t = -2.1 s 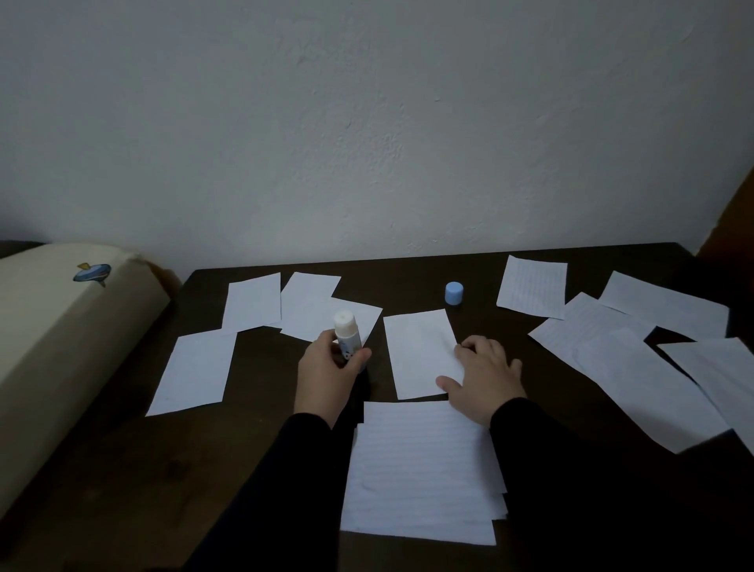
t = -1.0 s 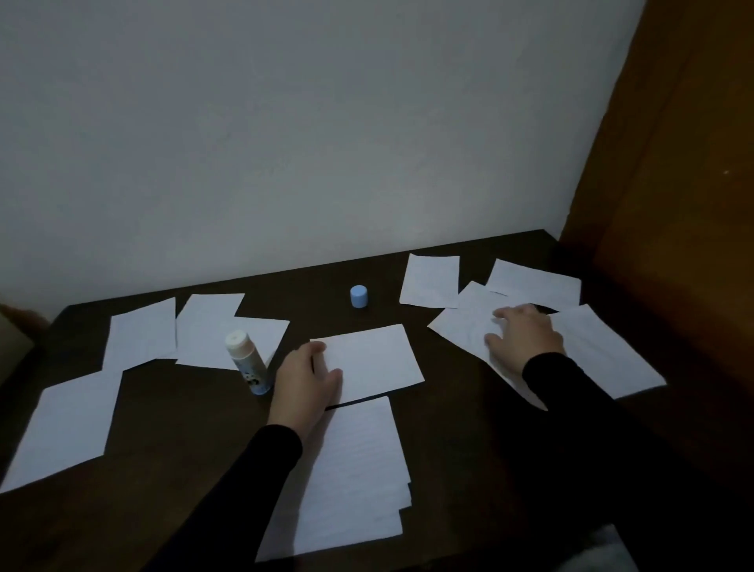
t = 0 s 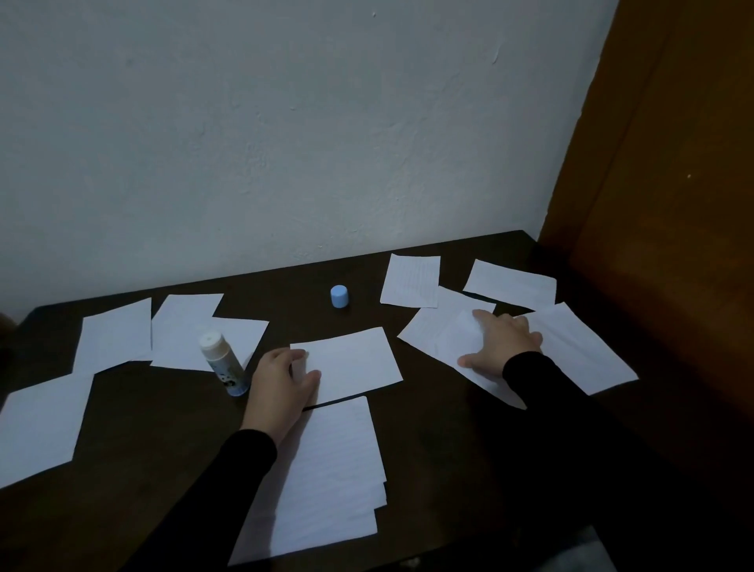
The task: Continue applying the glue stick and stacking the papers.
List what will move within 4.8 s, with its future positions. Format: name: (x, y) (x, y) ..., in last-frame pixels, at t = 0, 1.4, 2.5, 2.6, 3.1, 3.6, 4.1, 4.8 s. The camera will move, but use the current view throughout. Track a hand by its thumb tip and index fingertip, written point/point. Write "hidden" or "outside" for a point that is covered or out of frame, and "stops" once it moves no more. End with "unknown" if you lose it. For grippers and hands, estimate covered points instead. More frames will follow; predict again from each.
white paper sheet: (348, 366) (357, 389) hidden hidden hidden hidden hidden hidden
lined paper sheet: (479, 351) (337, 354) (339, 368) (339, 367) (337, 367) (342, 366) (340, 367) (334, 369)
left hand: (315, 369)/(303, 348) (294, 369)/(294, 383) (335, 365)/(332, 333) (338, 371)/(337, 341) (315, 382)/(300, 349) (307, 391)/(302, 346) (313, 390)/(311, 355) (244, 380)/(200, 359)
right hand: (457, 356)/(480, 309) (378, 341)/(384, 334) (340, 362)/(334, 335) (340, 371)/(335, 341) (358, 370)/(364, 337) (361, 377)/(382, 355) (339, 378)/(359, 333) (343, 370)/(358, 321)

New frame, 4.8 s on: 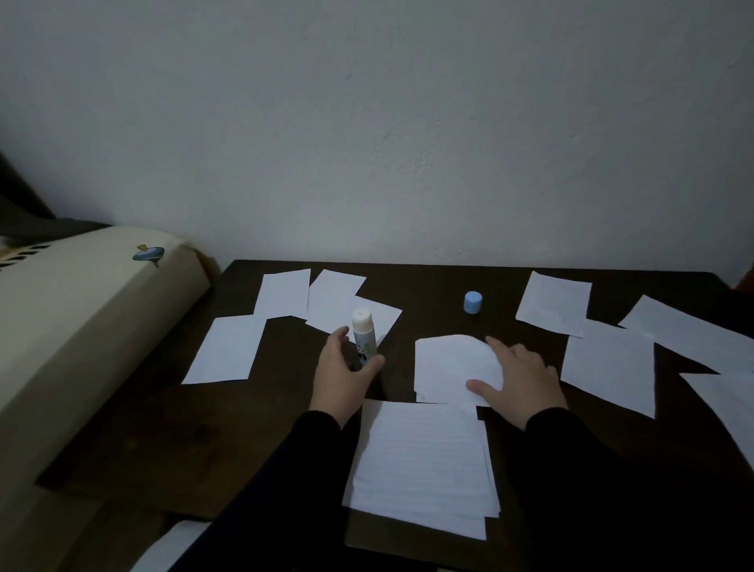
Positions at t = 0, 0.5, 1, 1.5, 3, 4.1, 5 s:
glue stick: (365, 337) (357, 318) (334, 343) (341, 352) (300, 328) (331, 310) (391, 317)
lined paper sheet: (457, 370) (457, 339) (432, 412) (438, 422) (447, 433) stops
white paper sheet: (351, 318) (351, 318) (351, 318) (351, 318) (340, 322) (367, 325) (435, 339)
left hand: (381, 356)/(348, 327) (368, 319)/(350, 308) (344, 345)/(327, 331) (352, 357)/(335, 340) (307, 326)/(299, 320) (338, 306)/(330, 305) (403, 318)/(394, 312)
right hand: (468, 374)/(490, 331) (478, 340)/(482, 313) (452, 414)/(455, 371) (460, 421)/(462, 368) (357, 349)/(366, 326) (388, 337)/(409, 319) (479, 356)/(489, 319)

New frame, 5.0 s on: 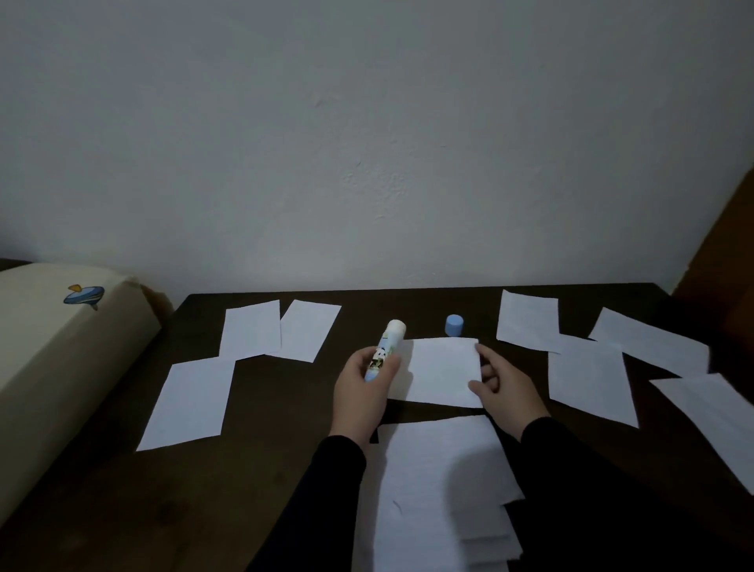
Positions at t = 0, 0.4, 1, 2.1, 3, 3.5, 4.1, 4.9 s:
glue stick: (384, 351) (414, 362) (447, 371) (375, 360) (353, 340) (418, 359) (446, 375) (396, 369)
left hand: (397, 351)/(384, 345) (413, 346)/(416, 354) (456, 386)/(459, 355) (383, 377)/(379, 347) (371, 348)/(349, 324) (434, 374)/(422, 347) (453, 388)/(456, 371) (402, 388)/(403, 366)
right hand: (471, 382)/(476, 343) (454, 388)/(448, 365) (461, 396)/(449, 368) (459, 397)/(447, 369) (456, 389)/(467, 368) (454, 388)/(449, 372) (457, 402)/(445, 375) (457, 401)/(443, 372)

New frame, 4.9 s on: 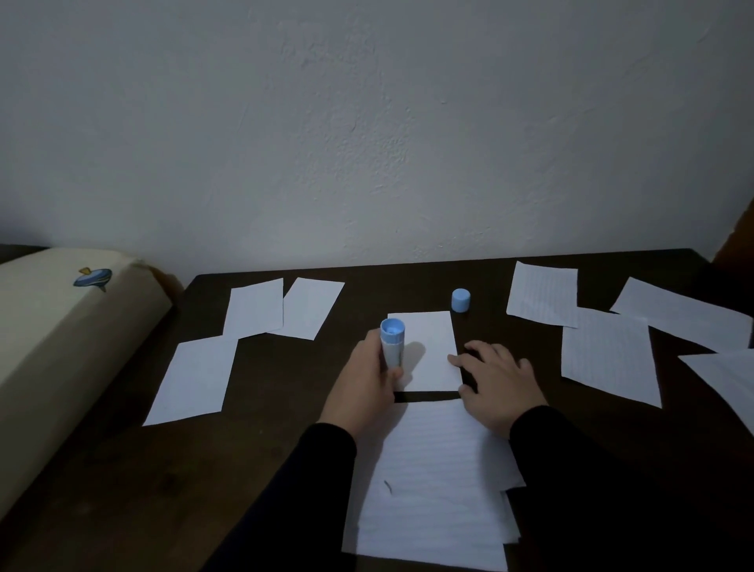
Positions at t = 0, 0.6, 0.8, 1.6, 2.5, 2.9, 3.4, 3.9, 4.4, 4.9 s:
glue stick: (392, 347) (348, 325) (326, 308) (344, 303) (462, 352) (432, 349) (386, 346) (349, 322) (355, 322) (392, 325)
white paper sheet: (423, 350) (423, 352) (425, 352) (418, 352) (422, 359) (430, 362) (431, 362) (429, 361) (433, 340) (441, 355)
left hand: (398, 365)/(400, 344) (364, 334)/(350, 309) (342, 316)/(318, 287) (361, 310)/(345, 287) (473, 366)/(470, 338) (442, 364)/(438, 334) (393, 363)/(391, 338) (367, 333)/(349, 311) (371, 332)/(355, 305) (410, 335)/(394, 313)
right hand: (459, 379)/(446, 349) (423, 335)/(421, 318) (414, 324)/(413, 305) (448, 329)/(459, 327) (472, 377)/(464, 344) (478, 382)/(462, 347) (478, 383)/(463, 349) (454, 354)/(453, 332) (459, 338)/(457, 321) (464, 354)/(475, 367)

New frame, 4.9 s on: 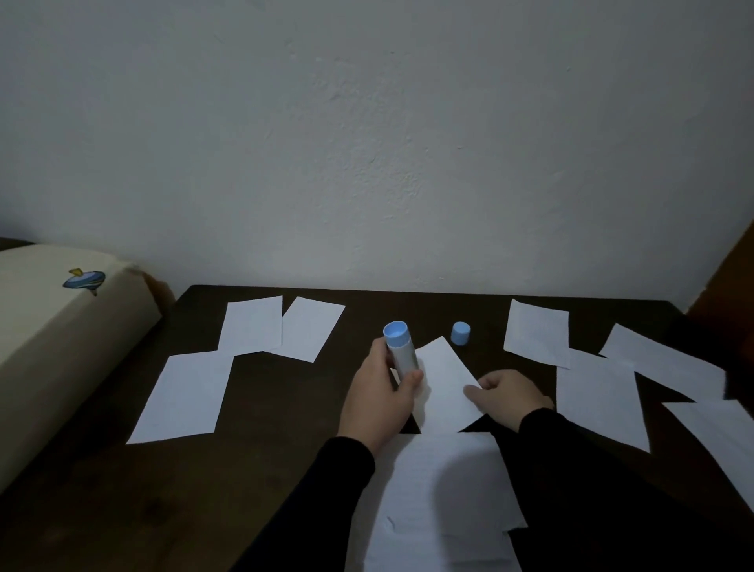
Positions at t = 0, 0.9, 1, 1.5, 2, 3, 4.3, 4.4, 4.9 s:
glue stick: (403, 355) (440, 376) (454, 382) (453, 392) (430, 391) (357, 365) (338, 370) stops
white paper sheet: (442, 387) (425, 388) (425, 388) (418, 387) (422, 389) (421, 391) (443, 399) stops
lined paper sheet: (601, 397) (601, 397) (601, 397) (601, 397) (601, 397) (601, 397) (601, 397) (601, 397) (579, 390)
left hand: (420, 367)/(405, 343) (459, 393)/(447, 363) (469, 399)/(460, 374) (462, 409)/(460, 389) (432, 418)/(438, 395) (370, 375)/(354, 352) (431, 416)/(404, 390) (432, 412)/(409, 388) (430, 418)/(389, 403)
right hand: (464, 388)/(476, 402) (465, 396)/(456, 383) (462, 409)/(451, 380) (453, 416)/(450, 389) (459, 420)/(449, 386) (458, 411)/(451, 386) (486, 395)/(501, 379) (530, 393)/(549, 377) (566, 415)/(636, 402)

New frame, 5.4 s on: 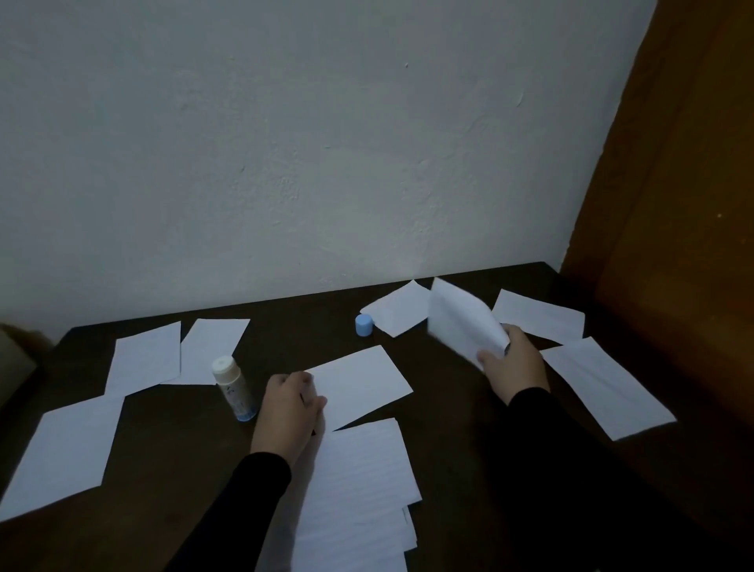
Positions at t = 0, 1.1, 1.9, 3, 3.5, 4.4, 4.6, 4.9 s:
white paper sheet: (352, 387) (376, 405) hidden hidden hidden hidden hidden hidden
lined paper sheet: (465, 323) (351, 376) (353, 386) (345, 387) (349, 387) (342, 389) (335, 388) (333, 392)
left hand: (321, 392)/(310, 372) (318, 399)/(309, 410) (319, 390)/(303, 372) (331, 411)/(301, 379) (279, 404)/(277, 413) (250, 389)/(235, 377) (246, 396)/(229, 382) (242, 394)/(226, 383)
right hand: (481, 351)/(497, 328) (386, 358)/(390, 355) (383, 365)/(393, 343) (368, 394)/(378, 358) (365, 391)/(379, 364) (346, 390)/(363, 337) (339, 389)/(357, 334) (338, 391)/(358, 344)

